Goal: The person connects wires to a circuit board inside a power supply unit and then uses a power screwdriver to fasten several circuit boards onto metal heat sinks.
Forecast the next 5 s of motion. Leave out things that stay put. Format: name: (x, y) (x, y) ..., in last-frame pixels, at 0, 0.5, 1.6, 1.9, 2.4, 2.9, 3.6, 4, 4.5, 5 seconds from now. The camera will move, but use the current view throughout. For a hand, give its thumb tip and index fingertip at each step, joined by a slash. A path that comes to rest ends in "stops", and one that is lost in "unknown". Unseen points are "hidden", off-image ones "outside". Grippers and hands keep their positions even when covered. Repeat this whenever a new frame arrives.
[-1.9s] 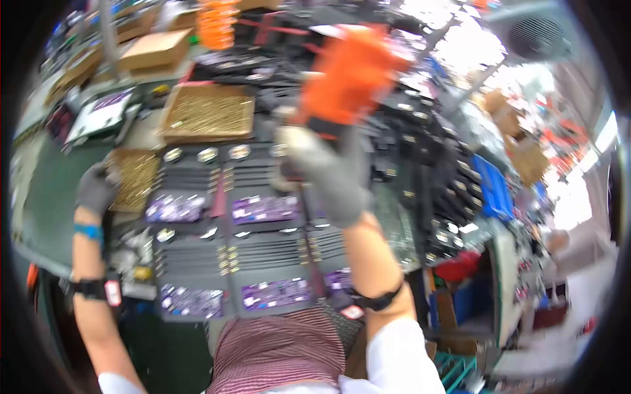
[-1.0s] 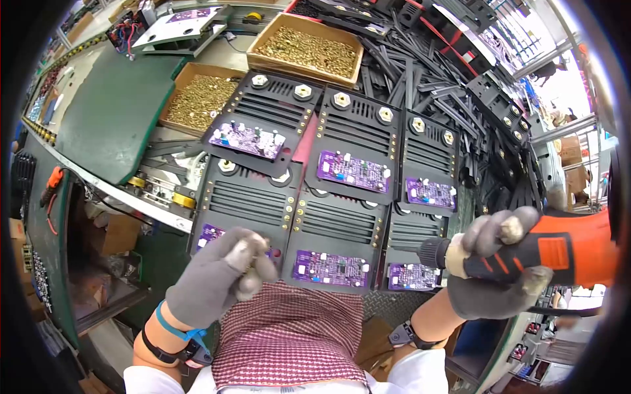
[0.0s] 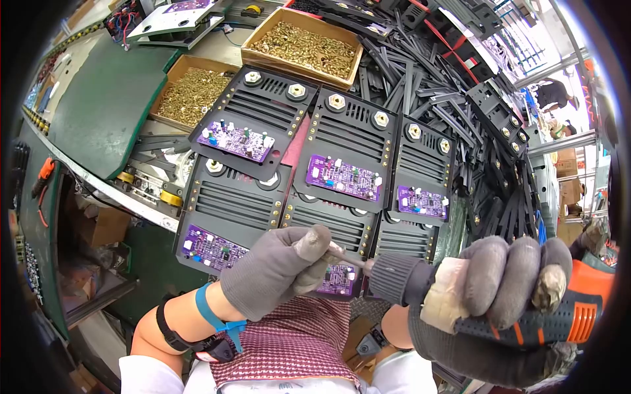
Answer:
orange and black power screwdriver: (518, 300) (529, 280) (506, 157) (488, 146) (476, 143) (476, 129) (485, 122) (499, 163) (499, 166) (486, 164)
left hand: (317, 223)/(337, 260) (337, 219)/(351, 254) (351, 198)/(358, 154) (348, 200)/(356, 161) (348, 200)/(354, 161) (347, 198)/(353, 162) (351, 199)/(353, 161) (282, 175)/(303, 167) (269, 157)/(285, 197) (271, 156)/(297, 194)
right hand: (514, 319)/(505, 277) (559, 304)/(536, 272) (552, 158)/(509, 112) (527, 150)/(481, 115) (512, 155)/(466, 116) (498, 130)/(454, 101) (494, 130)/(451, 113) (559, 214)/(476, 120) (571, 331)/(451, 155) (594, 255)/(478, 113)

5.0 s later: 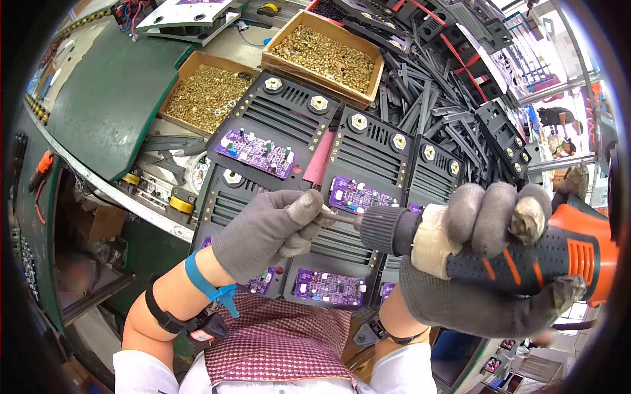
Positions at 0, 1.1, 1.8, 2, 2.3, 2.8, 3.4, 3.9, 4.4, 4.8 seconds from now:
orange and black power screwdriver: (518, 254) (460, 197) (464, 192) (477, 195) (330, 123) (201, 114) (229, 90) (396, 67) (369, 76) (371, 60)
left hand: (311, 187)/(331, 222) (329, 211)/(325, 205) (321, 196)/(326, 185) (241, 176)/(263, 167) (197, 161)/(222, 169) (181, 154)/(213, 173) (187, 141)/(222, 165) (266, 174)/(278, 129) (267, 183)/(267, 154) (263, 178)/(270, 153)
right hand: (566, 315)/(525, 225) (494, 218)/(427, 168) (441, 212)/(403, 168) (545, 227)/(454, 142) (541, 246)/(290, 60) (444, 24)/(190, 55) outside/(227, 2) (425, 44)/(371, 40) (414, 55)/(354, 46) (330, 50)/(322, 54)

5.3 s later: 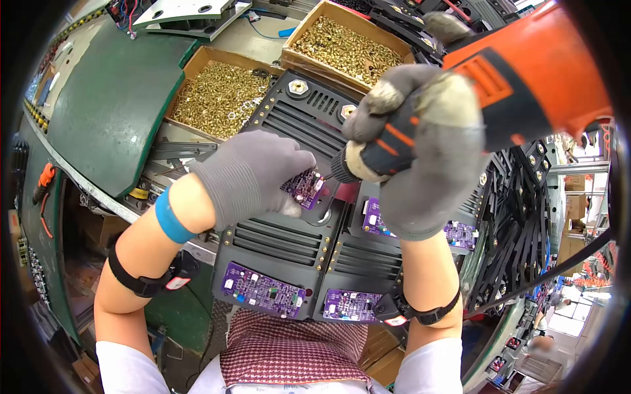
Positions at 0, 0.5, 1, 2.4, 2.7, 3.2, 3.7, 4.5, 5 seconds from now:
orange and black power screwdriver: (468, 106) (457, 101) (525, 201) (118, 248) (166, 221) (272, 85) (288, 82) outside outside
left hand: (292, 209)/(302, 166) (293, 212)/(300, 174) (196, 152)/(227, 137) (180, 175)/(210, 183) (189, 164)/(228, 183) (246, 197)/(255, 170) (244, 186)/(254, 169) (225, 302)/(249, 286) (239, 310)/(261, 304)
right hand: (441, 74)/(393, 66) (396, 105)/(380, 85) (602, 204)/(431, 87) unknown

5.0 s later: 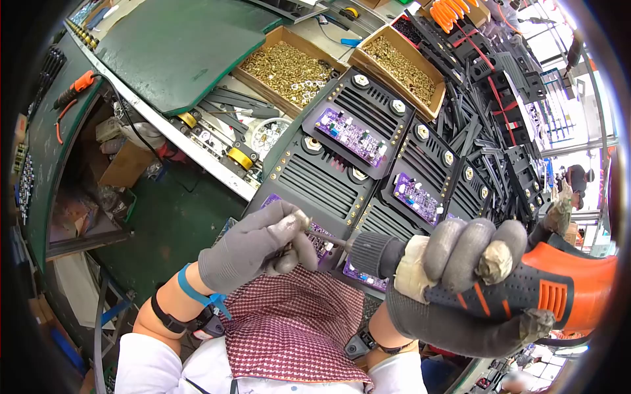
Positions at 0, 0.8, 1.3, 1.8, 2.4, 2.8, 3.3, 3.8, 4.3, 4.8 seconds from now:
orange and black power screwdriver: (503, 284) (490, 276) (490, 267) (458, 265) (439, 258) (423, 261) (441, 268) (355, 259) (332, 259) (330, 259)
left hand: (289, 220)/(308, 224) (276, 201)/(307, 229) (300, 269)/(303, 254) (308, 261)/(326, 219) (310, 255)/(322, 222) (307, 256)/(319, 224) (310, 244)/(320, 210) (222, 212)/(238, 206) (220, 201)/(242, 231) (226, 194)/(249, 227)
right hand: (537, 333)/(504, 251) (523, 309)/(487, 269) (515, 305)/(485, 256) (470, 294)/(447, 245) (435, 288)/(427, 238) (407, 312)/(409, 245) (458, 279)/(440, 259) (385, 282)/(359, 237) (354, 285)/(336, 241) (355, 292)/(335, 238)

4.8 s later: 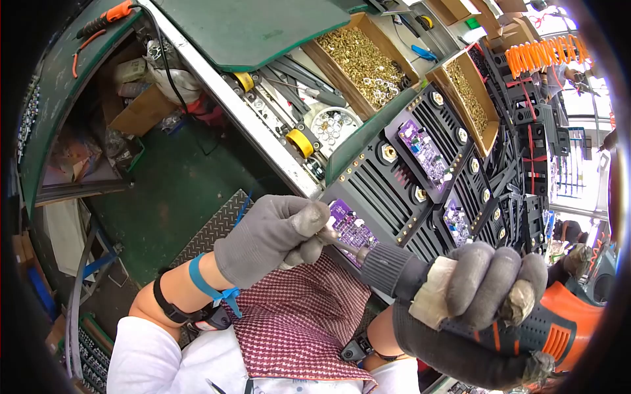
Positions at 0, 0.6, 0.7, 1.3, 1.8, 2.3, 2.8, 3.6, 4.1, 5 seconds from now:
orange and black power screwdriver: (503, 317) (485, 295) (479, 293) (456, 293) (473, 297) (464, 276) (509, 334) (522, 350) (517, 347) (512, 351)
left hand: (319, 200)/(325, 237) (310, 230)/(337, 219) (309, 233)/(333, 217) (322, 257)/(326, 232) (329, 247)/(331, 234) (329, 248)/(327, 221) (296, 268)/(304, 261) (463, 285)/(433, 307) (465, 289)/(437, 302) (463, 281)/(439, 305)
right hand: (519, 338)/(515, 305) (502, 346)/(486, 259) (499, 342)/(481, 257) (476, 304)/(458, 260) (488, 318)/(478, 282) (490, 333)/(464, 263) (508, 379)/(510, 323) (528, 352)/(525, 344) (527, 345)/(523, 330) (501, 387)/(523, 352)

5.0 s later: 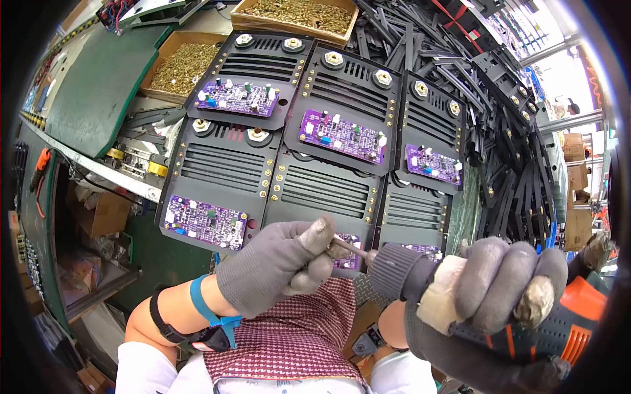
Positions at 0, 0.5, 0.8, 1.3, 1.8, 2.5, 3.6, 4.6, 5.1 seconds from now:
orange and black power screwdriver: (518, 317) (524, 300) (526, 297) (507, 265) (476, 275) (465, 289) outside (265, 320) (294, 349)
left hand: (326, 207)/(336, 258) (324, 203)/(339, 247) (320, 202)/(337, 245) (338, 269)/(332, 244) (328, 276)/(330, 231) (326, 274)/(331, 231) (226, 240)/(253, 265) (273, 271)/(284, 277) (264, 302)/(283, 294)
right hand: outside/(535, 341) (528, 379)/(539, 304) (541, 349)/(547, 251) (500, 283)/(490, 264) (463, 294)/(446, 278) (443, 295)/(424, 276) outside/(425, 354) (251, 277)/(280, 245) (312, 381)/(291, 262)

